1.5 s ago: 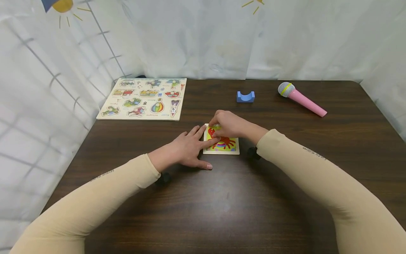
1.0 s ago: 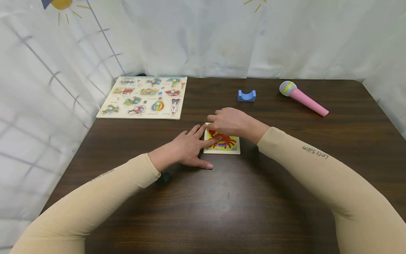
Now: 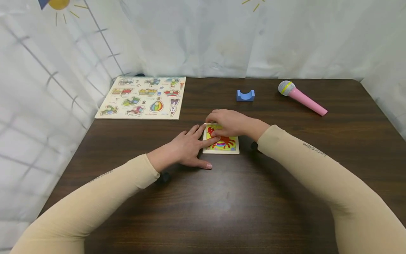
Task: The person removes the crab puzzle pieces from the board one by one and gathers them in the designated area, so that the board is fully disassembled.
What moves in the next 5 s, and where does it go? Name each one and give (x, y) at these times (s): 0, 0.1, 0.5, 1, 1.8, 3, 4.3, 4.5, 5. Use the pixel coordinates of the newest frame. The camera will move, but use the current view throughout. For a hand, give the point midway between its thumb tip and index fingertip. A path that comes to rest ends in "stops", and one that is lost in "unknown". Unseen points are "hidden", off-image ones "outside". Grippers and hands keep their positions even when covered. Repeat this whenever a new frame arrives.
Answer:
yellow puzzle piece with red crab claw: (211, 130) (211, 130) (212, 129) (216, 128) (245, 121) (256, 127) hidden hidden hidden
right hand: (203, 130) (204, 131) (204, 131) (208, 131) (238, 123) (254, 127) (216, 130) (212, 132) (211, 132)

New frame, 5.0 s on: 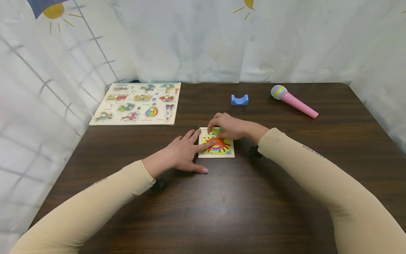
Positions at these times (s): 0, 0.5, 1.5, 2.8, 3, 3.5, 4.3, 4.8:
puzzle piece with crab eyes: (216, 133) (214, 132) (215, 133) (242, 123) (261, 125) (265, 131) (264, 131) hidden
right hand: (207, 136) (206, 134) (209, 134) (237, 121) (255, 123) (260, 129) (262, 132) (244, 131)

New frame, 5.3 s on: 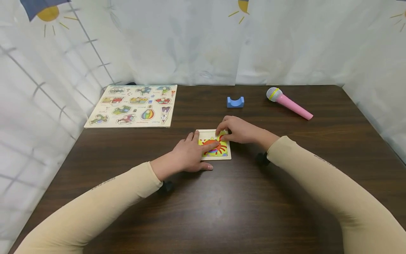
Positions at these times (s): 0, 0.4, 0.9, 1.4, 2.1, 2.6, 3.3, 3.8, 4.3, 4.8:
puzzle piece with red claw and blue patch: (223, 135) (223, 135) (221, 134) (222, 134) (277, 128) (277, 132) stops
right hand: (214, 138) (213, 139) (213, 136) (214, 132) (270, 126) (272, 131) (271, 132) (270, 130) (237, 131) (216, 137)

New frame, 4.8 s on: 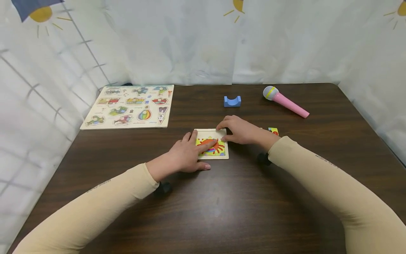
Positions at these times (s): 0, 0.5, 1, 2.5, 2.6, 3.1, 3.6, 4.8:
yellow and orange crab side puzzle piece: (201, 141) (201, 141) (201, 141) (216, 131) (229, 129) (244, 143) stops
right hand: (214, 136) (213, 136) (201, 141) (213, 130) (226, 130) (241, 142) stops

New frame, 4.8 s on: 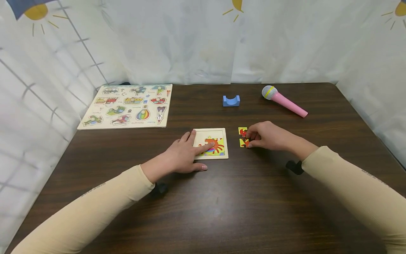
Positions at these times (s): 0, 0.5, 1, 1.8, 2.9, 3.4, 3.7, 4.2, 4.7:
orange crab body puzzle piece: (211, 142) (211, 142) (211, 142) (211, 142) (237, 136) (260, 143) stops
right hand: (242, 144) (216, 141) (209, 143) (205, 137) (232, 130) (255, 136) (255, 139) stops

